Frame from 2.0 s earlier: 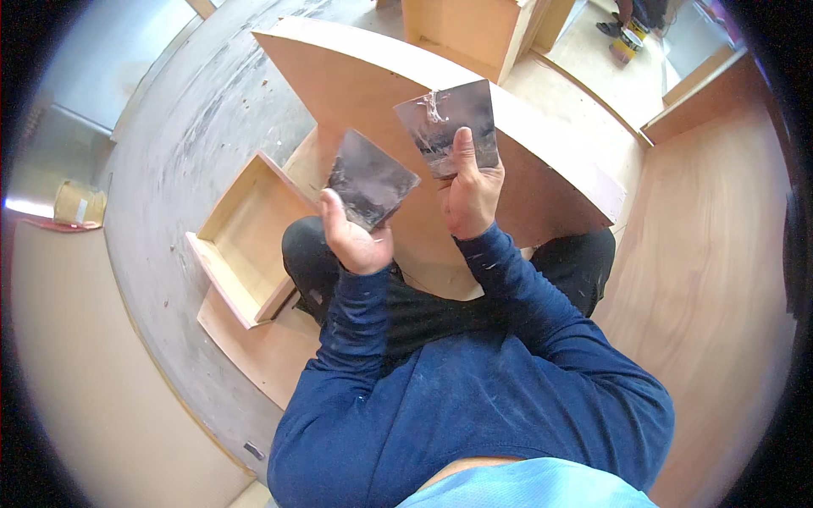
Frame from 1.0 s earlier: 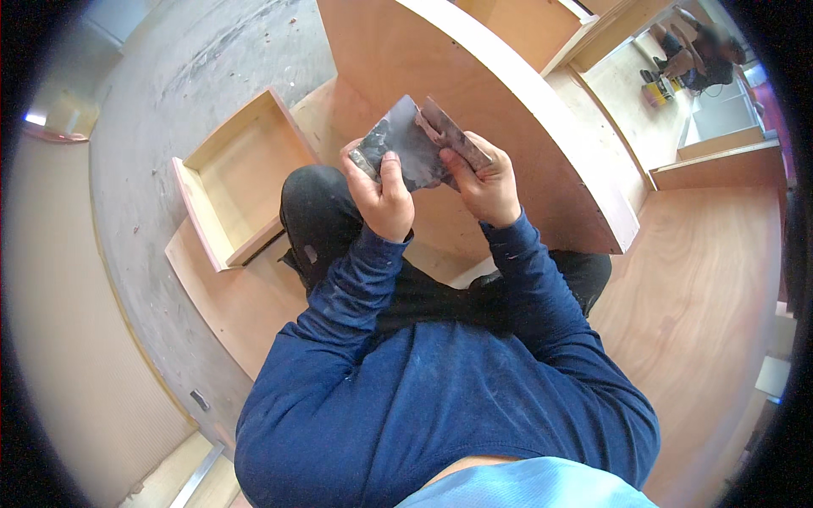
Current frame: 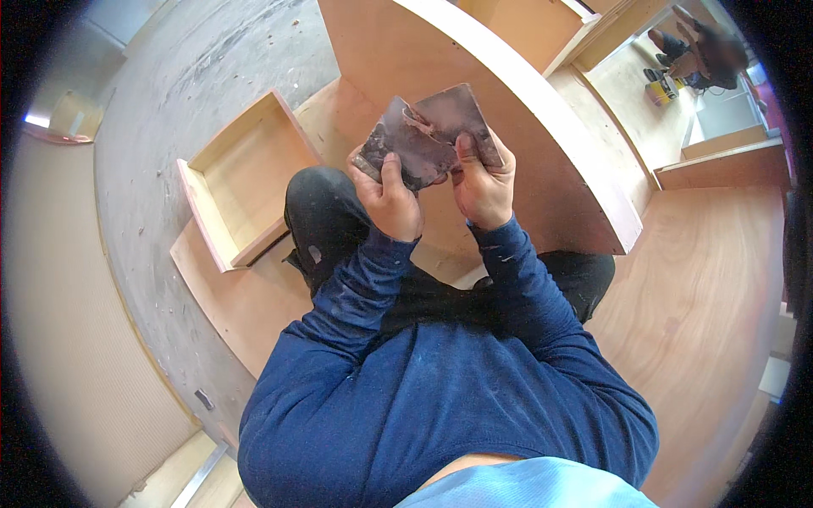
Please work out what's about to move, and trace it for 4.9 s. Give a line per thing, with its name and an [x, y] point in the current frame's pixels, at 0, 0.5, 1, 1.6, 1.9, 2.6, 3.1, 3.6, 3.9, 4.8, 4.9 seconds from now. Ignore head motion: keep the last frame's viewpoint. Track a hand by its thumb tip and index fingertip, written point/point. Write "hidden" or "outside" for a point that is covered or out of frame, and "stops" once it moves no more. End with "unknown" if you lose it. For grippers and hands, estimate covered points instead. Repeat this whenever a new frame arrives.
square metal putty scraper: [399, 145] [410, 144] [393, 150] [397, 147] [379, 139] [383, 137] [409, 147] [428, 178] [427, 161] [410, 158] [410, 159]
square metal putty scraper: [457, 124] [473, 118] [443, 135] [458, 164] [474, 201] [471, 184] [468, 174] [500, 155] [514, 141] [466, 150] [464, 152]
left hand: [388, 155]/[372, 141] [392, 153]/[381, 137] [388, 160]/[369, 149] [380, 157]/[364, 147] [367, 151]/[350, 137] [363, 151]/[346, 138] [401, 163]/[389, 148] [417, 181]/[415, 164] [406, 160]/[406, 141] [397, 166]/[387, 156] [397, 167]/[386, 155]
right hand: [462, 138]/[453, 122] [480, 127]/[473, 114] [442, 141]/[437, 121] [456, 178]/[440, 150] [477, 208]/[469, 190] [473, 186]/[473, 178] [481, 175]/[477, 169] [512, 156]/[507, 140] [530, 141]/[525, 124] [467, 158]/[467, 137] [462, 160]/[460, 141]

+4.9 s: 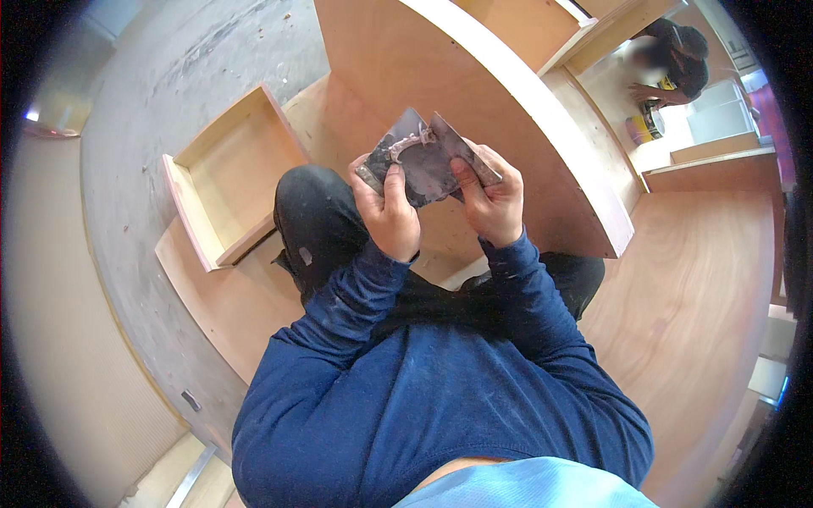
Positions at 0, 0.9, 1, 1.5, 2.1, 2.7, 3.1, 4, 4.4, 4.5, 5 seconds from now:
square metal putty scraper: [404, 157] [389, 185] [250, 94] [332, 118] [366, 197] [374, 233] [328, 152] [483, 54] [536, 72] [526, 75] [455, 180]
square metal putty scraper: [460, 152] [491, 247] [492, 243] [458, 202] [467, 134] [429, 130] [429, 194] [465, 194] [495, 207] [508, 210] [473, 224]
left hand: [391, 166]/[379, 154] [334, 183]/[352, 169] [252, 128]/[257, 119] [309, 123]/[304, 105] [328, 167]/[344, 180] [366, 187]/[378, 204] [319, 121]/[333, 135] [474, 56]/[474, 38] [530, 82]/[531, 56] [527, 83]/[526, 38] [439, 175]/[436, 159]
right hand: [457, 160]/[455, 141] [491, 240]/[487, 231] [493, 244]/[488, 237] [465, 217]/[454, 189] [462, 186]/[457, 138] [431, 180]/[425, 140] [432, 204]/[428, 186] [462, 219]/[459, 181] [493, 222]/[490, 200] [506, 224]/[501, 202] [497, 216]/[478, 215]

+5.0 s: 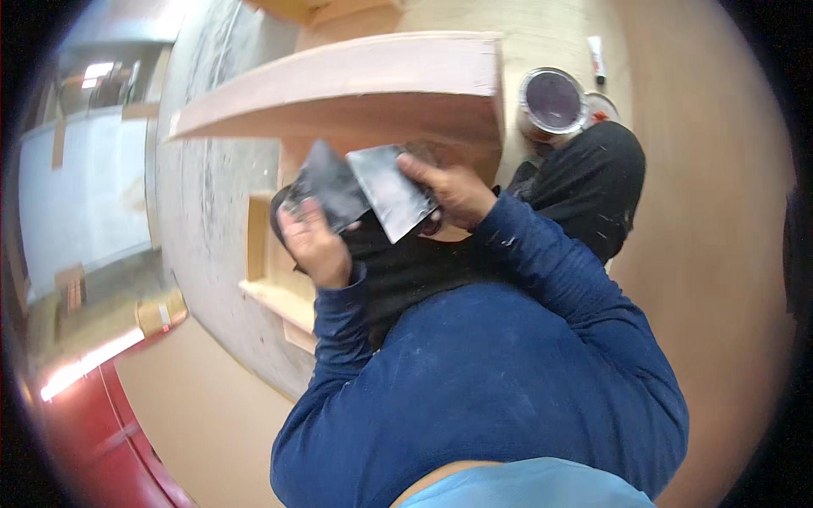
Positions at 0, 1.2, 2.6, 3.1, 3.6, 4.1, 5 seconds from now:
square metal putty scraper: [327, 188] [328, 231] [340, 238] [296, 231] [300, 230] [324, 251] [313, 236]
square metal putty scraper: [394, 189] [375, 215] [362, 200] [371, 200] [357, 205] [354, 203] [382, 195]
left hand: [305, 204]/[294, 196] [313, 227]/[309, 224] [339, 241]/[319, 241] [298, 234]/[277, 235] [310, 236]/[285, 233] [327, 257]/[309, 244] [317, 240]/[297, 231]
right hand: [403, 164]/[400, 172] [375, 214]/[377, 202] [366, 214]/[355, 203] [388, 217]/[365, 203] [383, 235]/[348, 215] [382, 224]/[343, 209] [383, 192]/[385, 185]

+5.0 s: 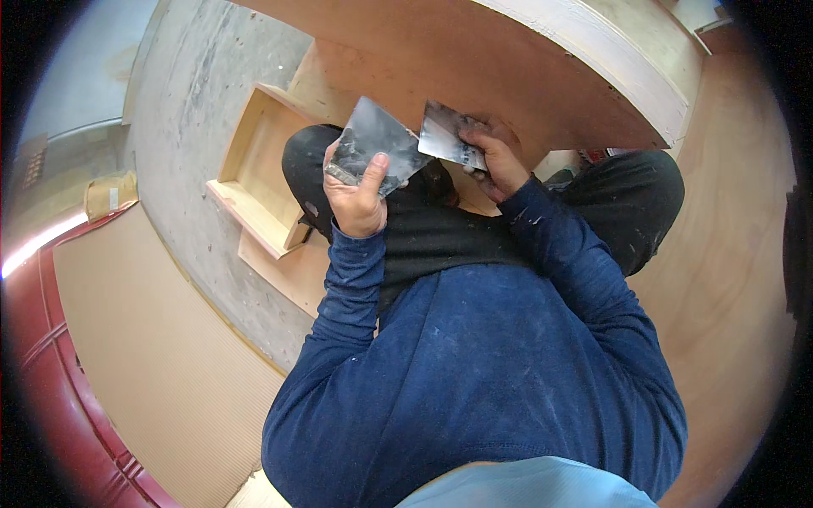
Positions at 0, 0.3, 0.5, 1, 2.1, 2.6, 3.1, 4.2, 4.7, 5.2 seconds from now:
square metal putty scraper: [377, 147] [341, 146] [358, 144] [370, 172] [358, 143] [342, 139] [362, 131] [421, 113] stops
square metal putty scraper: [453, 136] [444, 153] [437, 159] [455, 129] [393, 176] [574, 194] [708, 228] [564, 85] [557, 69] [494, 23]
left hand: [381, 154]/[358, 134] [341, 147]/[320, 134] [359, 151]/[341, 138] [360, 172]/[360, 163] [333, 154]/[336, 137] [320, 156]/[311, 145] [328, 136]/[337, 128] [398, 112]/[402, 103] stops
right hand: [461, 135]/[458, 128] [456, 150]/[459, 122] [447, 160]/[449, 130] [464, 133]/[476, 112] [428, 196]/[408, 180] [439, 181]/[426, 146] [702, 242]/[724, 224] [565, 110]/[582, 101] [559, 88]/[581, 85] [501, 39]/[518, 29]

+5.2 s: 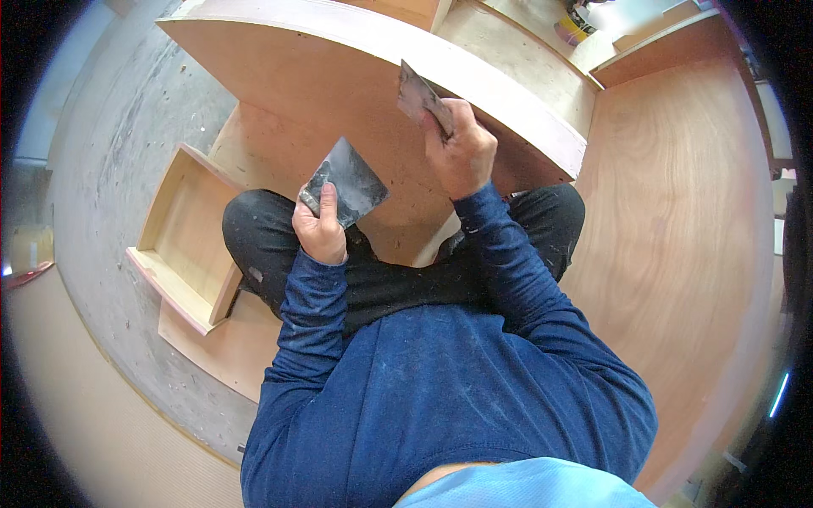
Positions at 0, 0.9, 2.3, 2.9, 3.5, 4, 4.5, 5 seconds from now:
square metal putty scraper: [344, 183] [321, 179] [331, 196] [341, 206] [340, 217] [390, 206] [514, 227] [481, 228]
square metal putty scraper: [423, 99] [395, 173] [578, 226] [566, 179] [550, 179] [537, 179] [585, 169] [569, 175]
left hand: [326, 183]/[330, 176] [312, 182]/[305, 174] [329, 190]/[316, 176] [338, 197]/[329, 187] [344, 200]/[333, 190] [376, 199]/[377, 187] [511, 222]/[513, 208] [480, 213]/[481, 210]
right hand: [427, 113]/[444, 104] [413, 192]/[410, 183] [576, 232]/[578, 229] [565, 187]/[568, 182] [492, 185]/[490, 185] [545, 188]/[542, 176] [594, 182]/[592, 167] [569, 188]/[569, 171]

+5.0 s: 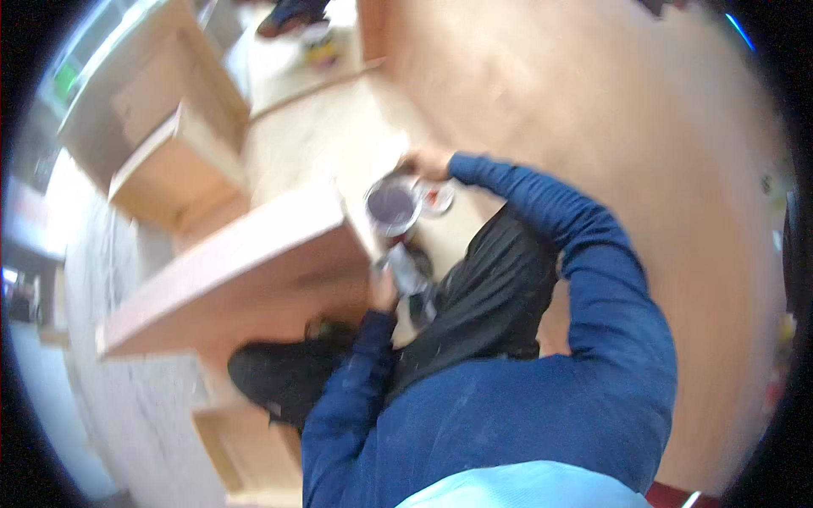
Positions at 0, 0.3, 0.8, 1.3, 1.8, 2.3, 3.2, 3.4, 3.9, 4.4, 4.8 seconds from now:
square metal putty scraper: [404, 271] [402, 264] [399, 263] [392, 220] [395, 204] [390, 200] [401, 190] [397, 197] [392, 192] [401, 208] [399, 247]
square metal putty scraper: [400, 170] [403, 175] [398, 168] [412, 166] [407, 184] [401, 175] [420, 155] [411, 171] [435, 167] [429, 161] [451, 188]
left hand: [390, 264]/[391, 260] [387, 258]/[382, 255] [385, 259]/[382, 252] [379, 221]/[374, 218] [377, 205]/[387, 193] [371, 206]/[382, 192] [381, 197]/[392, 185] [376, 204]/[386, 194] [372, 200]/[379, 192] [380, 210]/[383, 202] [381, 248]/[381, 242]
right hand: [411, 177]/[396, 168] [409, 181]/[405, 177] [407, 171]/[398, 163] [421, 172]/[410, 165] [423, 197]/[398, 190] [424, 193]/[403, 187] [429, 162]/[415, 147] [417, 174]/[406, 165] [440, 162]/[425, 151] [433, 153]/[418, 142] [460, 193]/[439, 185]

